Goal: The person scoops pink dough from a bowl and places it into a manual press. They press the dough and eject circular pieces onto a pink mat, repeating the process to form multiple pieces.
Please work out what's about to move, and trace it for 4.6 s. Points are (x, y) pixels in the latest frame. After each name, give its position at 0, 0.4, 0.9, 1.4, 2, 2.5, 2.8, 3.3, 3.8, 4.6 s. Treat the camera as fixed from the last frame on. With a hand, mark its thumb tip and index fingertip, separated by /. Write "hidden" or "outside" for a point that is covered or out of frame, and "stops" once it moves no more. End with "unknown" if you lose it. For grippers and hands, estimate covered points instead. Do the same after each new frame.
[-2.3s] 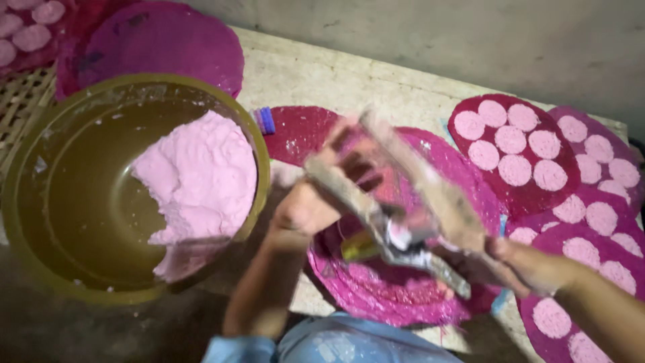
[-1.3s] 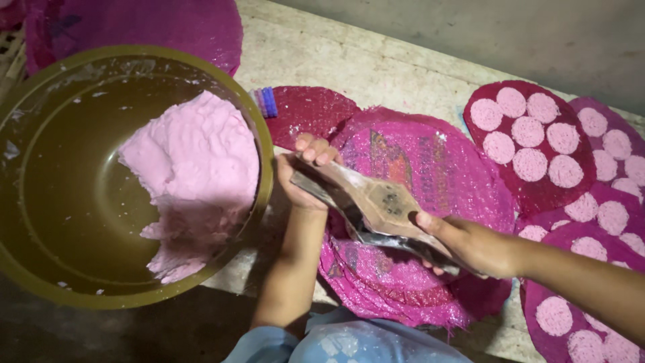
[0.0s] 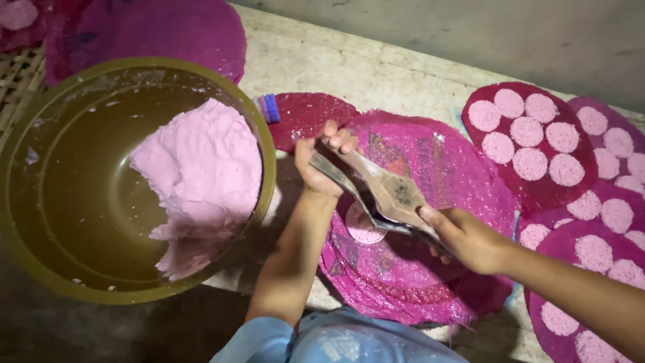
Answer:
wooden hand press with brass barrel: (385, 200) (394, 203) (549, 260) (584, 278) (589, 284) (579, 280) (582, 283) (447, 211) (376, 158) (372, 156)
thin white ring mold: (365, 224) (365, 224) (380, 227) (375, 226) (380, 227) (379, 228) (383, 192) (373, 184) stops
left hand: (311, 139)/(326, 136) (320, 131)/(350, 132) (393, 235)/(386, 209) (387, 207)/(391, 209) (373, 250)/(378, 195) (373, 253)/(377, 201) (380, 221)/(379, 168) (386, 162)/(397, 137) (294, 110)/(318, 117) (307, 105)/(320, 115)
right hand: (425, 209)/(433, 246) (440, 238)/(413, 230) (567, 329)/(519, 272) (597, 347)/(546, 281) (599, 350)/(547, 290) (590, 348)/(539, 293) (596, 351)/(545, 284) (489, 256)/(446, 259) (405, 167)/(416, 198) (400, 168)/(403, 182)

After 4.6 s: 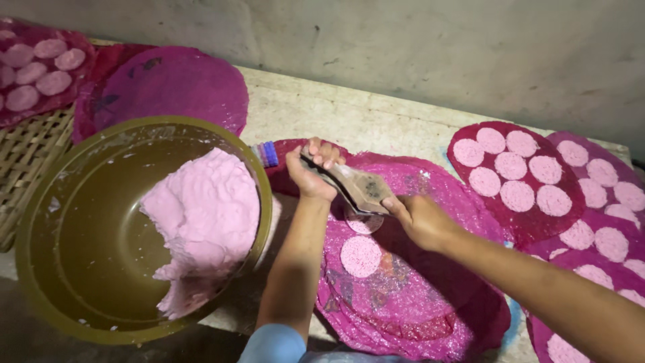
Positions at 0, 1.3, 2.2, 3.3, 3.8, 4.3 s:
wooden hand press with brass barrel: (361, 190) (407, 167) (532, 254) hidden (130, 326) (39, 265)
thin white ring mold: (364, 217) (364, 217) (375, 208) (387, 181) stops
flat dough spatula: (205, 274) (205, 274) (205, 274) (205, 274) (190, 269) (176, 263)
left hand: (300, 147)/(312, 155) (346, 206)/(347, 188) (383, 230)/(368, 184) (306, 298)/(314, 282) (97, 257)/(79, 236) (69, 257)/(29, 240)
right hand: (387, 199)/(393, 213) (429, 187)/(424, 197) (544, 297)/(498, 291) outside (206, 241)/(184, 225) (178, 282)/(172, 267)

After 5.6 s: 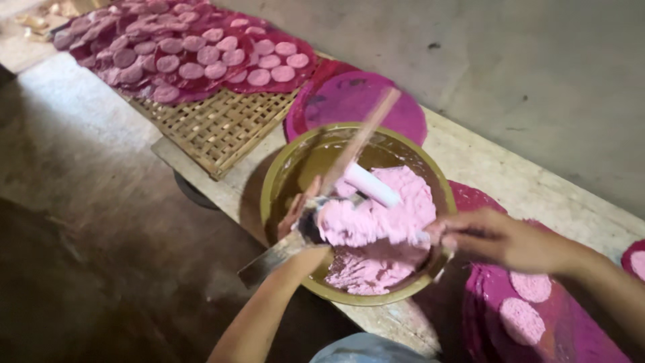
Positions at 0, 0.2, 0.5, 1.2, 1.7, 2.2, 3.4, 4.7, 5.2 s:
wooden hand press with brass barrel: (312, 217) (342, 229) (337, 239) (304, 217) (324, 225) (338, 240) (282, 187) outside outside
flat dough spatula: (398, 236) (407, 218) (370, 250) (389, 222) (388, 237) hidden (372, 260) (381, 266) (381, 266)
round magenta mesh mat with faded print: (554, 300) (554, 300) (554, 300) (554, 300) (554, 300) (554, 300) (554, 300) (554, 300) (542, 345)
left hand: (342, 217)/(320, 178) (358, 233)/(348, 193) (359, 242)/(356, 224) (329, 217)/(325, 203) (335, 219)/(326, 191) (344, 248)/(353, 209) (303, 202)/(298, 193) outside/(570, 356) (465, 271)/(464, 262)
right hand: (443, 244)/(416, 240) (446, 226)/(429, 210) (404, 261)/(384, 241) (464, 249)/(451, 227) (439, 255)/(426, 238) (384, 256)/(376, 242) (404, 279)/(380, 257) outside outside

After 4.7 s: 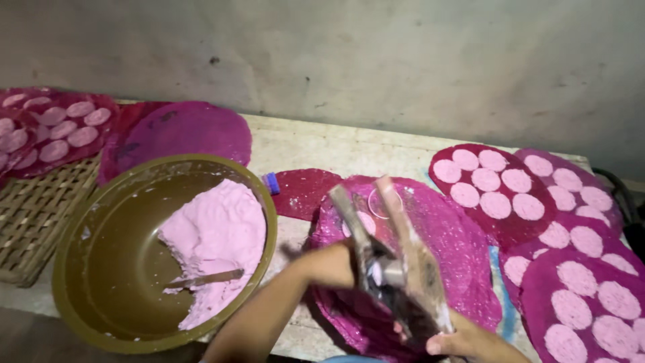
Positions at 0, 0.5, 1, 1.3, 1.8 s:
wooden hand press with brass barrel: (395, 272) (491, 273) (463, 266) (462, 265) (402, 280)
thin white ring mold: (384, 204) (384, 204) (384, 204) (353, 267) hidden
left hand: (369, 286)/(386, 264) (324, 234)/(325, 226) (342, 295)/(309, 267) (349, 289)/(349, 283) (312, 219)/(357, 209)
right hand: (429, 347)/(404, 303) (479, 346)/(463, 302) (460, 341)/(453, 291) (460, 341)/(453, 292) (465, 313)/(418, 315)

